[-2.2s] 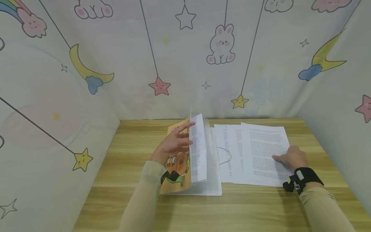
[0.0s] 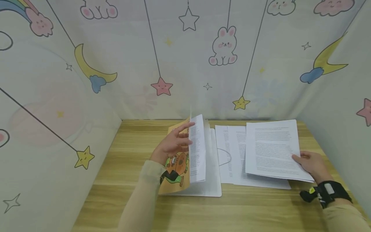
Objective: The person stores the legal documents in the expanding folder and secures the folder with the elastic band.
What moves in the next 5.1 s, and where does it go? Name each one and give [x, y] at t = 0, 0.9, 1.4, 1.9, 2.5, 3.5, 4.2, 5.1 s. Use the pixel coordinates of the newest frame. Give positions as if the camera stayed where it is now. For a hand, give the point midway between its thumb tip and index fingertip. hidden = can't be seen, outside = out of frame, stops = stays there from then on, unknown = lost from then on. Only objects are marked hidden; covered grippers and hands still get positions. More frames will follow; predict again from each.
white printed document: [275, 150] [269, 144] [263, 143] [258, 141] [253, 138] [246, 136] [237, 143] [229, 148]
right hand: [293, 154] [285, 148] [278, 145] [273, 141] [269, 138] [262, 136] [252, 141] [244, 144]

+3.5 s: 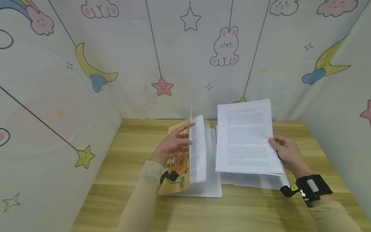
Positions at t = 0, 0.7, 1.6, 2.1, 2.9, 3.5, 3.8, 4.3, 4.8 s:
white printed document: [247, 137] [238, 144] [230, 149] [226, 149] [221, 151] [219, 151] [218, 151] stops
right hand: [263, 137] [253, 142] [245, 145] [240, 144] [236, 146] [233, 147] [231, 148] [228, 148] [225, 147]

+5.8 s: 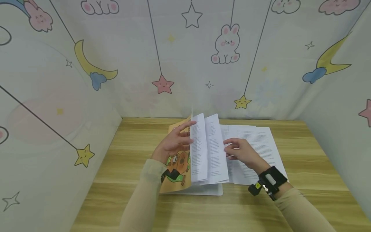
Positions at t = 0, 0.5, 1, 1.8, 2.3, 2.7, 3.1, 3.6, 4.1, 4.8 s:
right hand: [220, 146] [217, 146] [214, 146] [210, 148] [209, 149] [213, 147] [226, 146] [239, 148] [257, 149] [266, 156]

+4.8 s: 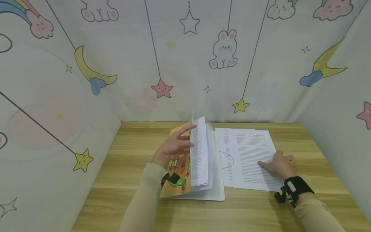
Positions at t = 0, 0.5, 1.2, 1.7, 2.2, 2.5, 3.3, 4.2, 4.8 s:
white printed document: [257, 159] [257, 159] [257, 158] [257, 159] [257, 158] [257, 158] [259, 160] [268, 152] [260, 147]
right hand: [265, 159] [265, 160] [265, 159] [265, 159] [265, 159] [264, 159] [275, 158] [285, 154] [274, 149]

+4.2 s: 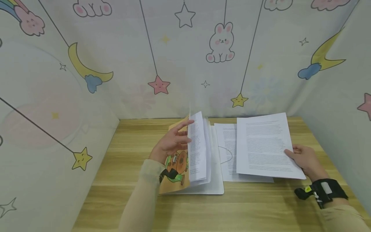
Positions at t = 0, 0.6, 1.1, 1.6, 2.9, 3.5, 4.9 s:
white printed document: [267, 146] [258, 142] [247, 141] [242, 142] [235, 147] [233, 149] [231, 148]
right hand: [283, 148] [272, 144] [262, 142] [256, 143] [250, 146] [245, 147] [245, 144]

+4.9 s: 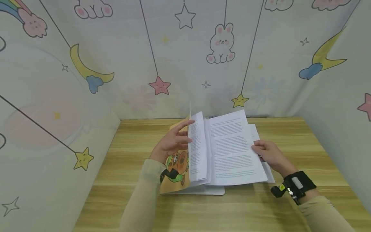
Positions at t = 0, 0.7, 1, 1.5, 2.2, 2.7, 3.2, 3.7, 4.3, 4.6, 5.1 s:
white printed document: [231, 148] [230, 148] [228, 148] [225, 149] [222, 150] [220, 150] [219, 151] [217, 151] [216, 152] stops
right hand: [246, 145] [244, 144] [242, 144] [238, 146] [233, 147] [229, 147] [224, 149] [221, 150] [218, 151] [216, 151] [213, 151]

